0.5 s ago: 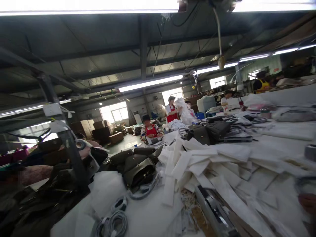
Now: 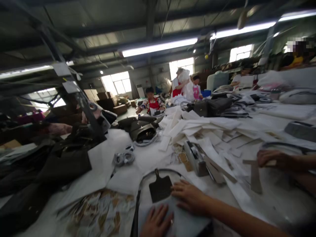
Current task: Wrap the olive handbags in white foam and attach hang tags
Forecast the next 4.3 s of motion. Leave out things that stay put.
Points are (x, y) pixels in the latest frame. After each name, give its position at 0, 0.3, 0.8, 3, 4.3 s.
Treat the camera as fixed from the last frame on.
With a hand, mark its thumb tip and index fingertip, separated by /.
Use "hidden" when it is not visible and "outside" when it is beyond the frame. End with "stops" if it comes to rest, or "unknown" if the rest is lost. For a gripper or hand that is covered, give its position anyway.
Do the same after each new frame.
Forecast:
olive handbag: (170, 214) (169, 218) (168, 217) (166, 220) (170, 218)
right hand: (177, 205)/(170, 195) (178, 206)/(170, 197) (169, 223)/(168, 221) unknown

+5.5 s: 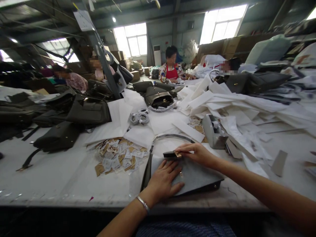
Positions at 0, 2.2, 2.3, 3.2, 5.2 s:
thick white foam strip: (188, 130) (185, 126) (178, 128) (179, 173) hidden
left hand: (184, 185)/(184, 168) (182, 189)/(188, 186) (181, 188)/(188, 185) (179, 197)/(188, 187) unknown
right hand: (181, 154)/(174, 151) (190, 128)/(190, 127) (189, 134)/(183, 131) (192, 178)/(179, 170) unknown

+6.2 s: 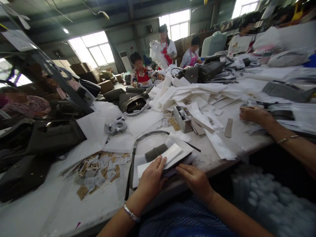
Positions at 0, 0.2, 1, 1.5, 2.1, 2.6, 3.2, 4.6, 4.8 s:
olive handbag: (160, 163) (160, 162) (162, 163) (153, 169) (153, 168) (153, 167) (153, 168) (145, 166) (145, 166)
thin white foam sheet: (162, 159) (162, 159) (163, 160) (154, 165) (154, 165) (154, 164) (153, 164) (143, 160) (142, 160)
thick white foam strip: (160, 161) (160, 161) (161, 163) (150, 168) (150, 166) (150, 166) (150, 167) (139, 165) (137, 164)
long white foam strip: (173, 169) (173, 167) (177, 165) (169, 167) (173, 165) (174, 165) (173, 165) (164, 159) (160, 158)
left hand: (163, 178)/(166, 159) (161, 174)/(167, 160) (168, 171)/(172, 159) (157, 176)/(161, 163) (160, 174)/(161, 162) (160, 174)/(162, 162) (160, 174)/(161, 162) (150, 174)/(146, 161) (148, 173)/(142, 160)
right hand: (184, 172)/(176, 168) (183, 169)/(174, 164) (195, 162)/(195, 150) (182, 160)/(178, 156) (205, 155)/(200, 151) (218, 140)/(215, 138) (229, 138)/(229, 137) (173, 152)/(168, 147) (176, 164)/(173, 158)

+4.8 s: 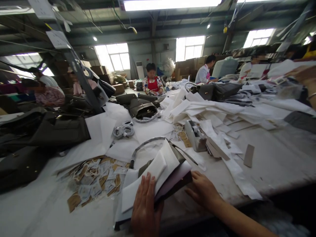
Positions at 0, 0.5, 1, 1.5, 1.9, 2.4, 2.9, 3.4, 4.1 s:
olive handbag: (152, 184) (140, 167) (128, 168) (153, 168) (161, 185) (164, 192) (160, 193) (155, 186) (156, 185)
thin white foam sheet: (151, 178) (128, 155) (113, 160) (142, 154) (160, 180) (166, 188) (161, 190) (156, 182) (157, 180)
thick white foam strip: (145, 182) hidden hidden hidden (154, 184) (163, 191) (159, 193) (152, 185) (156, 182)
long white foam strip: (173, 180) (139, 171) (127, 173) (152, 175) (185, 187) hidden hidden hidden hidden
clear plastic strip: hidden (178, 160) (170, 152) (178, 174) (199, 201) (175, 164) (165, 154) (174, 169) (188, 197)
left hand: (155, 195)/(152, 179) (139, 187)/(123, 180) (135, 185)/(118, 185) (145, 190)/(134, 173) (161, 200)/(166, 184) (167, 206)/(177, 191) (166, 208)/(173, 192) (162, 195)/(168, 181) (177, 200)/(173, 180)
right hand: (187, 188)/(183, 181) (181, 154)/(183, 145) (173, 151)/(168, 142) (190, 185)/(180, 183) (202, 187)/(196, 189) (163, 156)/(165, 157) (162, 158)/(162, 156) (181, 175)/(177, 174) (189, 187)/(178, 186)

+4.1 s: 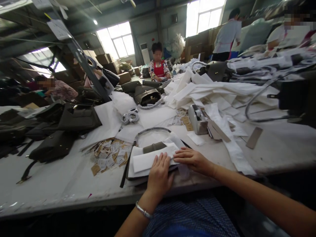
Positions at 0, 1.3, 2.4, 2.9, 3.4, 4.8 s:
clear plastic strip: (183, 170) (186, 168) (187, 183) (187, 182) (189, 184) (180, 159)
left hand: (173, 172)/(171, 157) (178, 163)/(175, 153) (177, 163)/(177, 154) (177, 163)/(176, 153) (176, 164)/(178, 155) (176, 165)/(179, 160)
right hand: (184, 162)/(174, 161) (188, 171)/(186, 170) (171, 147)/(165, 145) (185, 162)/(179, 153) (190, 163)/(179, 157) (179, 151)/(176, 154)

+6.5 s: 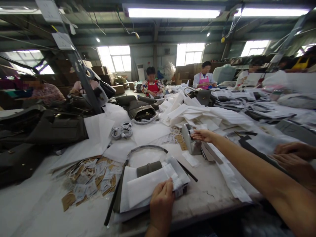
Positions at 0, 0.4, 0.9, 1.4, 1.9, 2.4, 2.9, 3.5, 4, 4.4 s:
piece of clear tape: hidden (201, 146) (203, 148) (204, 153) (171, 175) (169, 174) (167, 172) hidden hidden hidden
left hand: (169, 190)/(173, 181) (168, 192)/(174, 181) (169, 192)/(173, 181) (170, 192)/(173, 181) (171, 189)/(173, 183) (173, 190)/(175, 188) (173, 190)/(174, 187) (173, 190)/(174, 186) (174, 192)/(175, 184) (171, 195)/(174, 190)

